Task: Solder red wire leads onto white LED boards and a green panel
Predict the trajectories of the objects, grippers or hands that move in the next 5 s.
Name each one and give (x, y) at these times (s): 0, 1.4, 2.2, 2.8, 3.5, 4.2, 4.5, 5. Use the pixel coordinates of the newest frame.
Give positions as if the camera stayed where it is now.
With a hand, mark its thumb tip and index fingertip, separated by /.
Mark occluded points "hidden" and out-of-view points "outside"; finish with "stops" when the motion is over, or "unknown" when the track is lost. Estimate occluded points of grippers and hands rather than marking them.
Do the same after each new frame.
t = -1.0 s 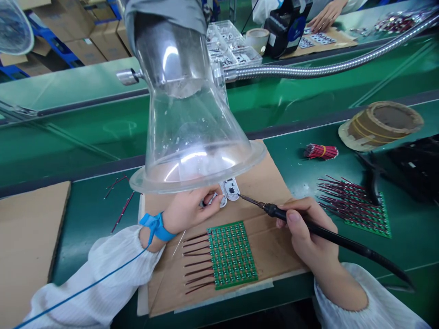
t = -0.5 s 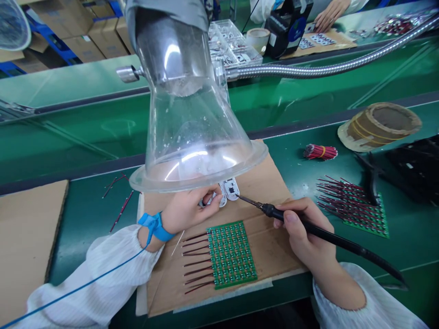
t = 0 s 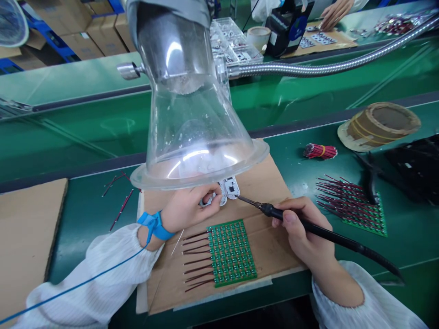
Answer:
black soldering iron: (292, 219) (297, 218) (282, 223) (282, 222) (279, 223) (274, 225) (274, 222) (266, 226)
thin silver solder wire: (214, 196) (203, 191) (205, 205) (206, 205) (205, 205) (203, 206) (193, 211) (195, 210)
left hand: (219, 194)/(219, 197) (206, 192)/(208, 193) (207, 204)/(209, 207) (208, 203)/(210, 206) (208, 202)/(209, 205) (204, 201)/(206, 205) (191, 212)/(196, 213) (192, 211)/(190, 212)
right hand: (281, 211)/(277, 209) (288, 210)/(281, 208) (273, 212)/(267, 213) (273, 212)/(267, 212) (267, 216)/(265, 213) (261, 219)/(259, 216) (266, 212)/(261, 210) (256, 218)/(254, 216)

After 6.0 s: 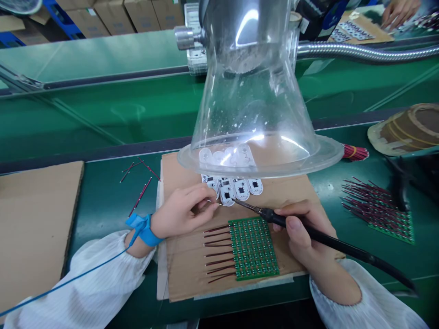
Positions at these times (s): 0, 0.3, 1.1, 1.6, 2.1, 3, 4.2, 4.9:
black soldering iron: (294, 226) (293, 226) (289, 227) (297, 221) (275, 220) (270, 219) (296, 206) (376, 206)
thin silver solder wire: (218, 204) (218, 204) (216, 203) (206, 200) (201, 200) (202, 197) (185, 189) hidden
strip of four white LED boards: (230, 176) (230, 176) (230, 176) (230, 176) (230, 176) (230, 176) (230, 176) (233, 162)
green circuit panel with red leads: (253, 248) (253, 248) (253, 248) (253, 248) (253, 248) (253, 248) (253, 248) (249, 234)
cardboard sheet with handwritten characters: (242, 219) (242, 219) (242, 219) (242, 219) (242, 219) (242, 219) (242, 219) (243, 207)
left hand: (214, 203)/(214, 206) (214, 203)/(214, 205) (213, 204)/(213, 207) (195, 196)/(200, 198) (197, 200)/(195, 202) (198, 198)/(197, 200) (178, 191)/(176, 192) (161, 185)/(171, 187)
right hand: (281, 219)/(278, 215) (281, 219)/(278, 215) (276, 220)/(272, 217) (286, 212)/(279, 209) (264, 212)/(260, 210) (258, 214)/(255, 209) (289, 210)/(278, 195) (338, 194)/(341, 181)

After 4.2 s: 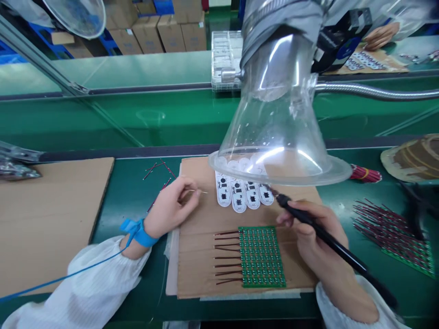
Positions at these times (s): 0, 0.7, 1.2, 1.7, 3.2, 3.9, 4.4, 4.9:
black soldering iron: (306, 219) (387, 228) (352, 222) (317, 239) (310, 234) (307, 234) (303, 237) (301, 237)
thin silver solder wire: (200, 192) hidden hidden hidden (225, 215) stops
strip of four white LED boards: (244, 185) (250, 173) (227, 119) stops
green circuit panel with red leads: (261, 257) (259, 243) (251, 207) (256, 237) (253, 227) stops
cardboard sheet with handwritten characters: (254, 226) (254, 215) (250, 208) (247, 231) stops
left hand: (194, 193)/(192, 194) (180, 186)/(186, 189) (179, 194)/(183, 199) (165, 187)/(158, 185) (227, 209)/(229, 210) (231, 208)/(226, 211) stops
right hand: (299, 222)/(289, 207) (348, 213)/(352, 200) (327, 213)/(328, 199) (288, 241)/(293, 224) (285, 221)/(291, 205) (282, 227)/(289, 226) (278, 230)/(285, 229) (277, 228)/(283, 228)

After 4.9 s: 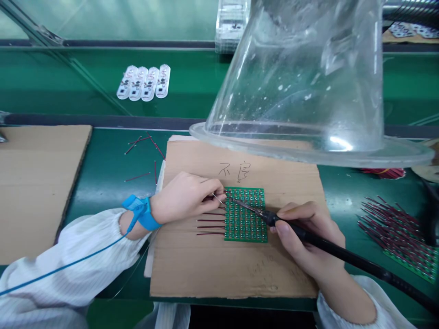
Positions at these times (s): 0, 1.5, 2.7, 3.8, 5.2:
black soldering iron: (300, 233) (312, 227) (299, 221) (301, 239) (298, 235)
thin silver solder wire: (219, 199) (211, 198) (213, 204) (214, 210) (215, 208)
left hand: (222, 195)/(216, 196) (217, 184)/(216, 189) (222, 192)/(222, 194) (219, 206)/(209, 211) (219, 204)/(210, 209)
right hand: (273, 221)/(281, 221) (290, 216)/(296, 218) (278, 204)/(272, 200) (280, 229)/(278, 225) (274, 226)/(272, 221)

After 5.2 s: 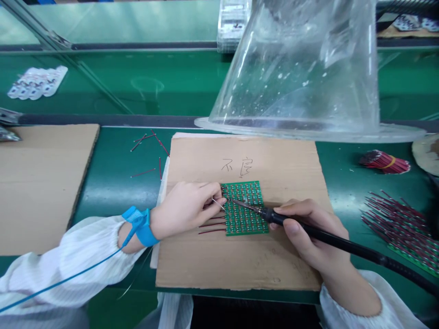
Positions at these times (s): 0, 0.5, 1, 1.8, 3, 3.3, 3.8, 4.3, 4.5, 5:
black soldering iron: (300, 228) (305, 226) (271, 224) (308, 220) (300, 230) (300, 229) (302, 229) (300, 228) (299, 227) (316, 217)
thin silver solder wire: (218, 203) (220, 203) (182, 177) (214, 196) (217, 201) stops
short red wire lead: (144, 173) (144, 173) (181, 177) (216, 193) (214, 199) stops
left hand: (222, 200)/(213, 205) (222, 199)/(215, 203) (191, 178)/(180, 179) (217, 193)/(221, 188) (218, 198)/(213, 201) stops
right hand: (277, 220)/(275, 215) (288, 218)/(284, 213) (249, 232)/(247, 212) (284, 208)/(281, 199) (277, 223)/(277, 219) (277, 223)/(277, 219) (282, 223)/(281, 217) (276, 221)/(277, 217) (275, 220)/(275, 216) (301, 211)/(300, 202)

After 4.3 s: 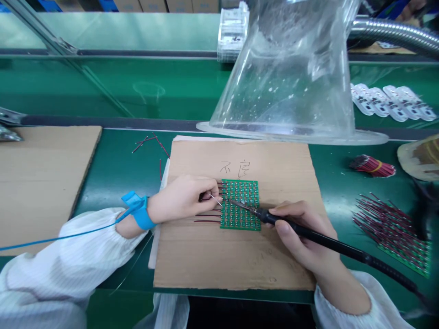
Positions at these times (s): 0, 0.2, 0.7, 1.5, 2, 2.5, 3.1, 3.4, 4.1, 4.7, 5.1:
black soldering iron: (294, 227) (293, 226) (308, 217) (268, 217) (283, 216) (317, 223) (309, 231) (305, 233) (299, 233) stops
thin silver solder wire: (216, 200) (216, 200) (216, 199) (166, 164) (208, 187) (223, 202) (220, 202) (221, 203) stops
short red wire lead: (160, 169) (160, 169) (160, 169) (166, 162) (214, 185) (223, 200) (219, 203) stops
left hand: (217, 199)/(211, 202) (217, 198)/(210, 202) (217, 199)/(211, 201) (169, 167)/(161, 173) (212, 178)/(208, 175) (227, 197)/(223, 202) (219, 197)/(223, 201) (223, 200)/(219, 204) stops
right hand: (272, 221)/(272, 216) (271, 220)/(271, 216) (295, 211)/(294, 202) (248, 228)/(249, 204) (260, 220)/(260, 199) (293, 216)/(303, 201) (294, 228)/(291, 219) (289, 229)/(287, 221) (281, 228)/(279, 222) (282, 227)/(280, 220) (279, 226)/(278, 220)

